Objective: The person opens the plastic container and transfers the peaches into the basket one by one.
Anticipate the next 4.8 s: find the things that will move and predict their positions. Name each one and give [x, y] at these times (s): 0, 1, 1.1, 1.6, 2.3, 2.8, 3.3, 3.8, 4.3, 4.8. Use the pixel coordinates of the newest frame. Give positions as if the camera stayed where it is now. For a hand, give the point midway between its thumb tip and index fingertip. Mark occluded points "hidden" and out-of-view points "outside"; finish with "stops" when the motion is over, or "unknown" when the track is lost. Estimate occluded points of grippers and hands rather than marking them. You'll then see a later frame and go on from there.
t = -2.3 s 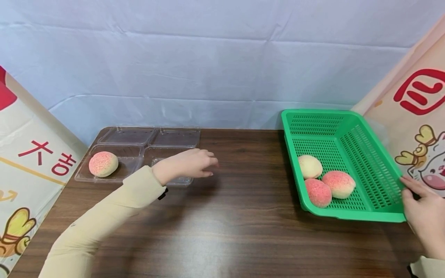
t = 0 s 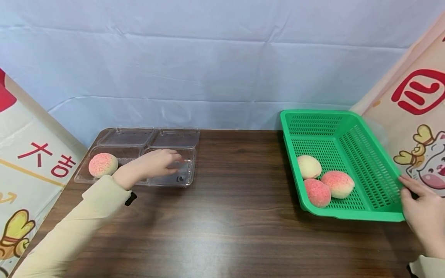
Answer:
left hand: [186, 168] [175, 164] [173, 164] [168, 164] [161, 163] [157, 163] [151, 162] [145, 162] [141, 161] [137, 160]

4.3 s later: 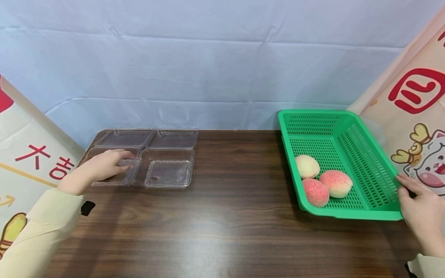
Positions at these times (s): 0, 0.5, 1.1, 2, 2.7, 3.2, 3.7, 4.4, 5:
pink and cream peach: [100, 165] [100, 165] [100, 165] [100, 165] [103, 167] [104, 167] [104, 168] [107, 169] [109, 168]
left hand: [140, 163] [136, 161] [131, 160] [122, 159] [117, 159] [114, 161] [114, 163] [118, 163] [121, 164]

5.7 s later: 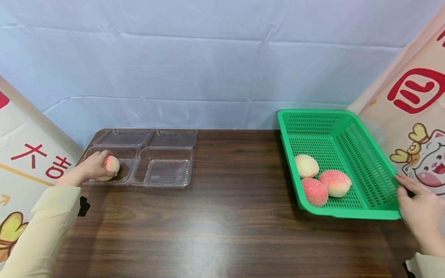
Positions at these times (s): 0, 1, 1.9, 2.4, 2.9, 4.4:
pink and cream peach: [106, 168] [103, 164] [105, 160] [108, 160] [110, 159] [118, 160]
left hand: [120, 165] [115, 162] [117, 160] [120, 159] [123, 159] [128, 160]

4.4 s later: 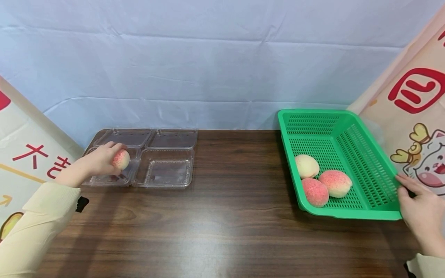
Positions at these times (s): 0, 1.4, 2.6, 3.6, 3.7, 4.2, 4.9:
pink and cream peach: [118, 161] [126, 161] [136, 161] [142, 160] [143, 160] [147, 160] [152, 159]
left hand: [129, 161] [137, 161] [145, 161] [152, 160] [153, 160] [157, 160] [162, 159]

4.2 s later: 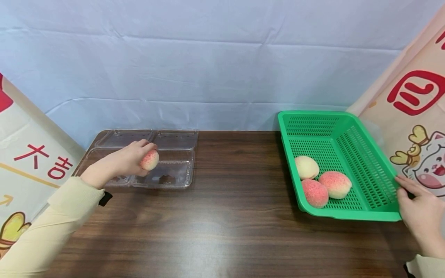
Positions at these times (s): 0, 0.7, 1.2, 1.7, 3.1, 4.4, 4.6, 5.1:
pink and cream peach: [147, 161] [152, 159] [156, 159] [160, 158] [175, 158] [184, 158] [186, 157] [191, 157]
left hand: [158, 161] [162, 160] [167, 159] [171, 159] [185, 158] [193, 159] [195, 159] [200, 159]

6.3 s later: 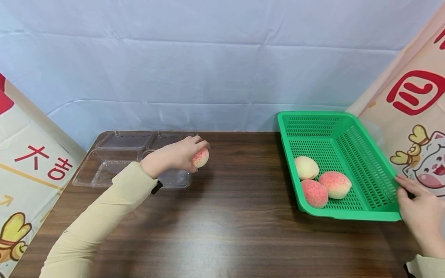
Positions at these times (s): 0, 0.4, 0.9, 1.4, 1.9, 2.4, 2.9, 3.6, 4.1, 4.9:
pink and cream peach: [198, 158] [201, 158] [206, 158] [211, 159] [217, 158] [225, 159] [232, 159] [242, 163] [249, 164] [264, 162]
left hand: [208, 160] [210, 160] [215, 161] [221, 161] [226, 161] [234, 161] [241, 162] [251, 165] [258, 166] [273, 165]

